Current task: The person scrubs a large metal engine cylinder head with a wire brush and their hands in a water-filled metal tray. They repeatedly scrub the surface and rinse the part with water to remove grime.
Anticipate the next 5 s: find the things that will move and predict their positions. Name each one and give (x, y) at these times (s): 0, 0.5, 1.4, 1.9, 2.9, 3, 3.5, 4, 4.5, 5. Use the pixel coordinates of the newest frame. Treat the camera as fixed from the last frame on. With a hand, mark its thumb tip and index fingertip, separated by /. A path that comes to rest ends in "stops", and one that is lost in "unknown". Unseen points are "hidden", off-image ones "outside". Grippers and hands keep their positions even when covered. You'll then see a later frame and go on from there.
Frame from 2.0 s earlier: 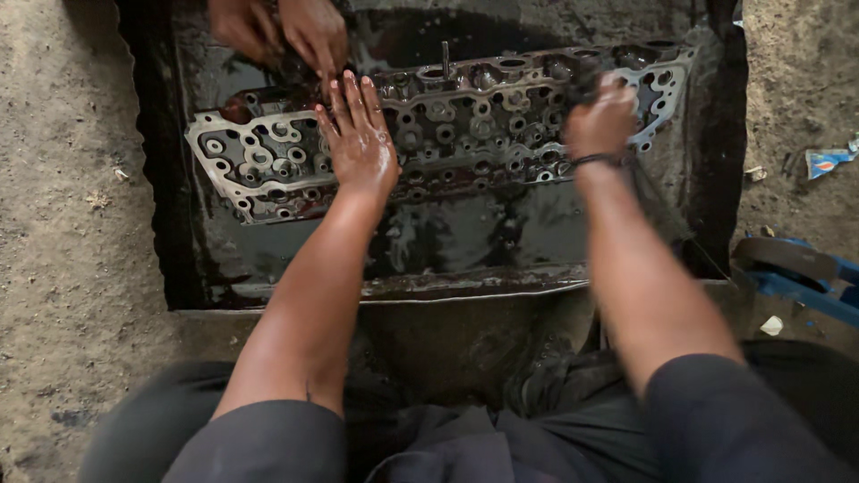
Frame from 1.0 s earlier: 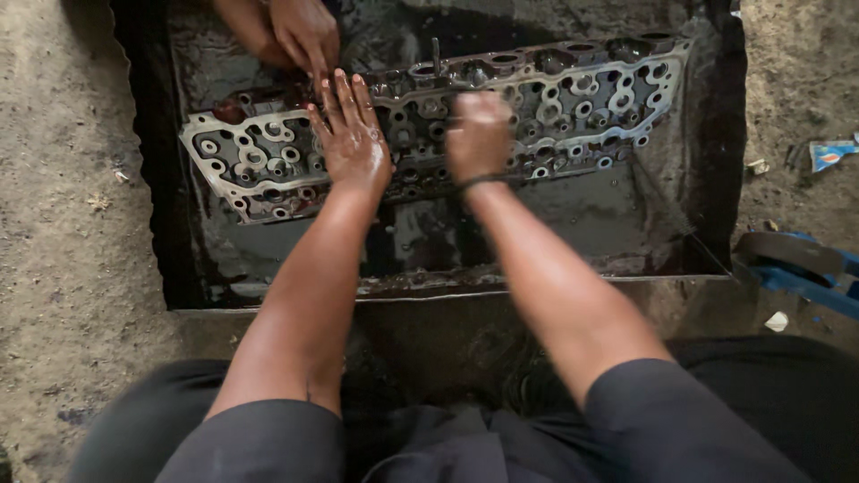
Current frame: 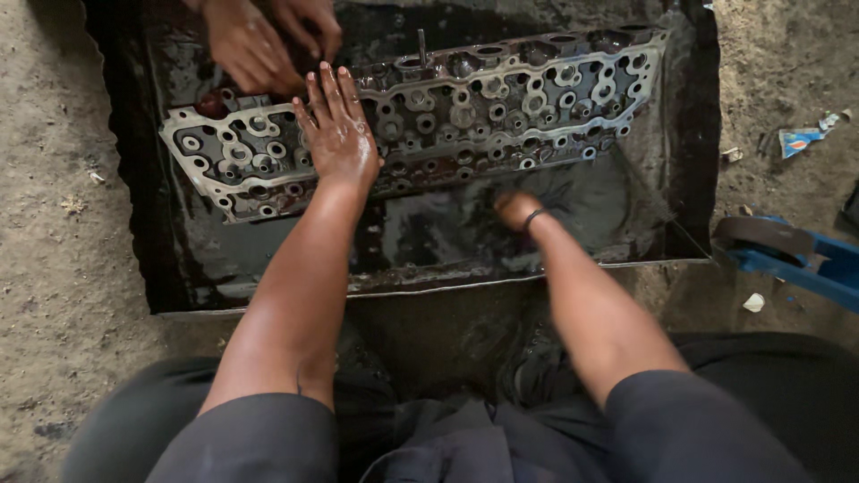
dark wire scrubber: (502, 204) (494, 213) (389, 97) (442, 83) (449, 162) (476, 172) (481, 232) (482, 238) (467, 228) (476, 68)
left hand: (377, 154)/(336, 69) (380, 155)/(338, 70) (356, 133)/(338, 72) (353, 135)/(341, 73) (356, 140)/(338, 76) (358, 143)/(338, 76) (365, 148)/(339, 77) (360, 140)/(339, 70) (361, 145)/(339, 71) (354, 144)/(336, 73)
right hand: (504, 207)/(504, 200) (494, 211)/(499, 211) (401, 129)/(387, 98) (459, 116)/(452, 82) (465, 183)/(467, 152) (486, 189)/(489, 159) (491, 240)/(486, 223) (484, 247)/(483, 235) (476, 231)/(474, 222) (470, 106)/(474, 76)

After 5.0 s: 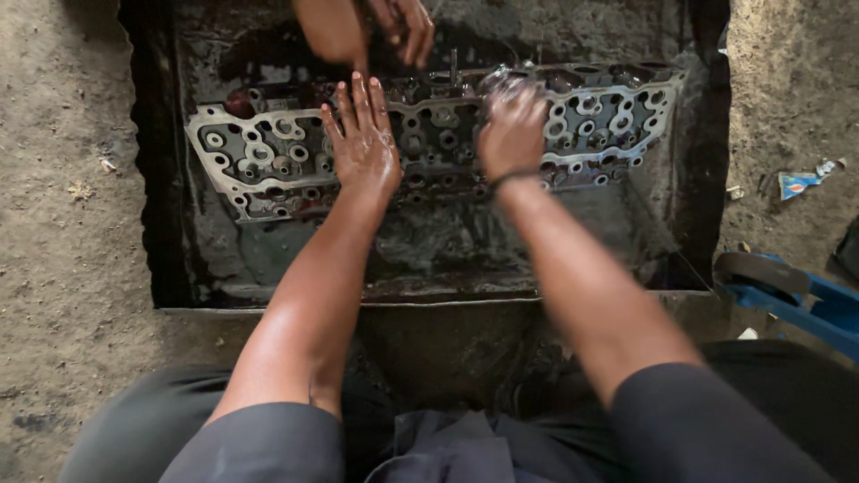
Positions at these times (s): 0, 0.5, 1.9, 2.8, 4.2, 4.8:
dark wire scrubber: (502, 87) (571, 100) (601, 99) (624, 130) (506, 224) (423, 92)
left hand: (376, 149)/(368, 79) (377, 146)/(366, 78) (398, 164)/(369, 76) (404, 170)/(370, 77) (400, 170)/(371, 78) (385, 154)/(367, 83)
right hand: (493, 122)/(499, 94) (569, 119)/(576, 104) (591, 119)/(615, 102) (640, 127)/(648, 128) (500, 235)/(508, 227) (423, 134)/(425, 84)

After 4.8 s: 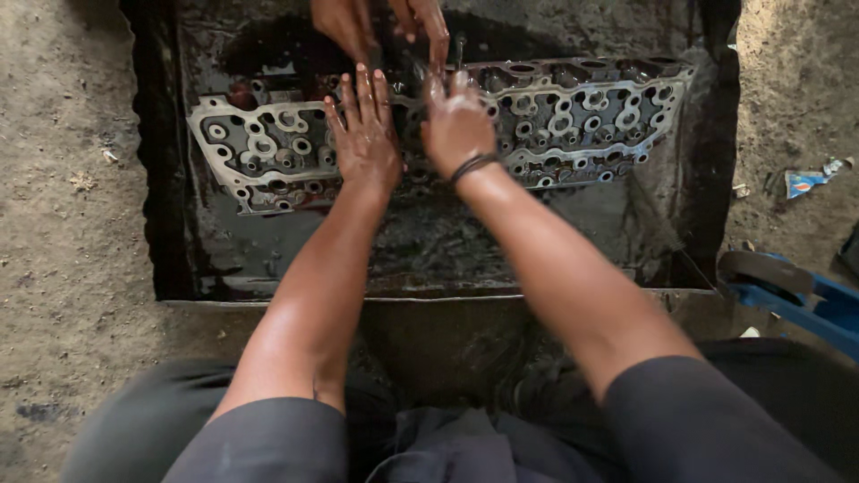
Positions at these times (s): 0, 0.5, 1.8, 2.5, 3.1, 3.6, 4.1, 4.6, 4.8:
dark wire scrubber: (429, 86) (435, 124) (488, 217) (447, 141) (500, 118) (545, 100) (548, 100) (491, 215) (490, 228)
left hand: (391, 147)/(373, 75) (380, 128)/(374, 70) (387, 140)/(375, 64) (381, 126)/(372, 68) (379, 123)/(372, 66) (379, 130)/(371, 68) (386, 145)/(372, 71) (395, 153)/(374, 76) (386, 136)/(375, 73)
right hand: (429, 128)/(432, 77) (439, 147)/(442, 117) (486, 236)/(486, 214) (455, 158)/(454, 129) (508, 121)/(521, 105) (540, 116)/(557, 92) (539, 116)/(557, 96) (483, 229)/(491, 216) (482, 247)/(483, 229)

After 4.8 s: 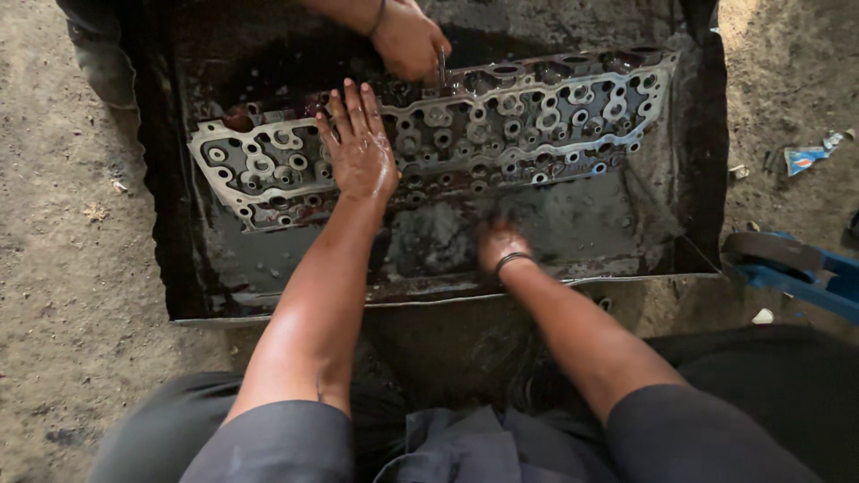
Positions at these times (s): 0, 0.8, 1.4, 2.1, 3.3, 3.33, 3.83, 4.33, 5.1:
dark wire scrubber: (491, 225) (444, 147) (460, 124) (491, 232) (456, 151) (457, 139) (472, 49) outside (537, 148)
left hand: (377, 143)/(360, 84) (374, 143)/(356, 80) (370, 136)/(357, 81) (378, 151)/(358, 85) (385, 138)/(357, 69) (390, 137)/(360, 71) (481, 91)/(471, 72) (533, 60)/(531, 48) (460, 133)/(453, 110)
right hand: (484, 245)/(485, 227) (447, 173)/(449, 148) (468, 124)/(468, 120) (495, 224)/(497, 222) (460, 165)/(453, 157) (462, 149)/(451, 147) (451, 63)/(455, 29) outside (546, 149)/(549, 147)

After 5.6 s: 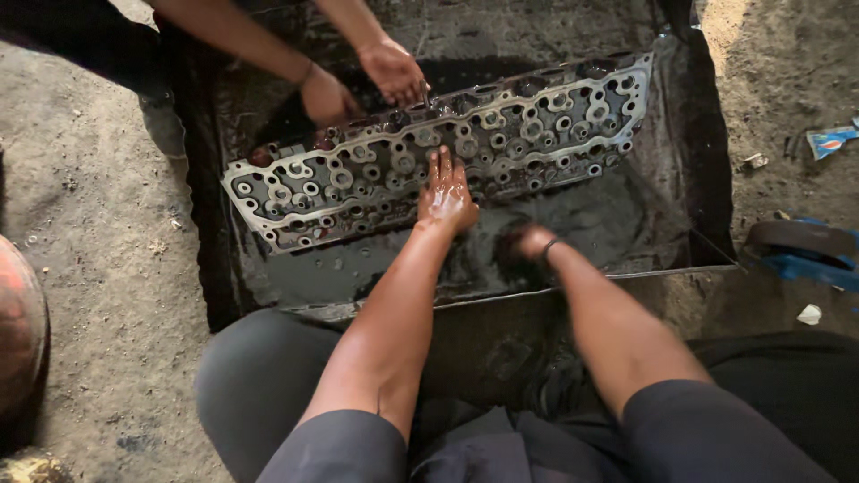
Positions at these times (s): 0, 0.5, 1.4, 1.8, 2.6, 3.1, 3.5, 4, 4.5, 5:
metal engine cylinder head: (440, 156) (440, 156) (440, 156) (440, 156) (440, 156) (440, 156) (452, 122) (444, 126) (435, 176) (433, 176)
dark wire scrubber: (510, 246) (507, 245) (434, 126) (402, 153) (407, 112) (484, 145) (430, 57) hidden hidden hidden
left hand: (475, 207)/(455, 156) (479, 215)/(458, 161) (413, 112)/(444, 126) (402, 124)/(398, 115) (425, 120)/(426, 114) (490, 133)/(485, 109) (443, 53)/(425, 44) (443, 70)/(433, 68) (438, 143)/(442, 133) (440, 158)/(443, 149)
right hand: (519, 248)/(524, 235) (514, 251)/(520, 241) (447, 150)/(433, 124) (418, 191)/(416, 138) (450, 159)/(444, 175) (492, 122)/(490, 120) (467, 103)/(485, 56) (483, 99)/(480, 75) (490, 158)/(487, 127) (487, 185)/(485, 147)

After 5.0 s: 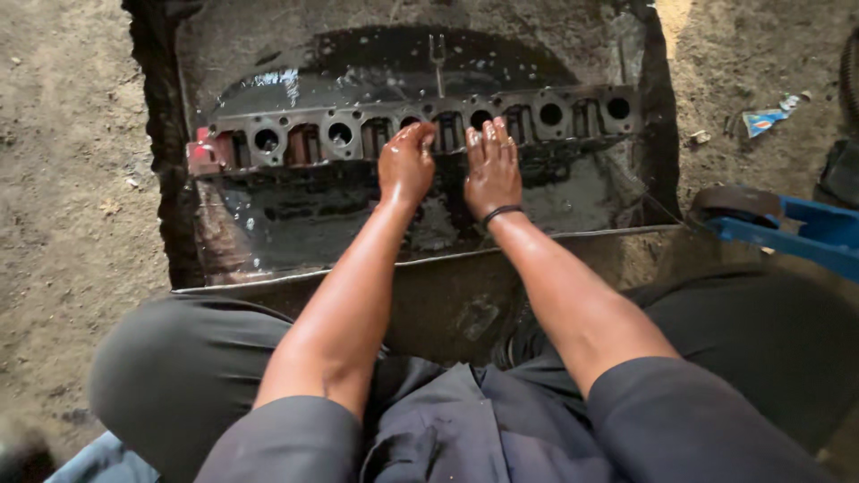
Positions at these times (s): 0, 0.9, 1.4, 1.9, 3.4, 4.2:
metal engine cylinder head: (419, 140) (435, 128) (437, 112) (432, 117) (429, 132) (429, 132)
dark wire scrubber: hidden (437, 97) (426, 107) (423, 99) (498, 106) (483, 232)
left hand: (428, 136)/(431, 127) (439, 106)/(433, 75) (433, 111)/(420, 88) (430, 100)/(421, 85) (514, 107)/(504, 89) (508, 93)/(508, 91)
right hand: (474, 167)/(472, 128) (544, 55)/(547, 59) (607, 179)/(606, 180) (745, 73)/(769, 62) (499, 140)/(492, 132) (481, 239)/(483, 233)

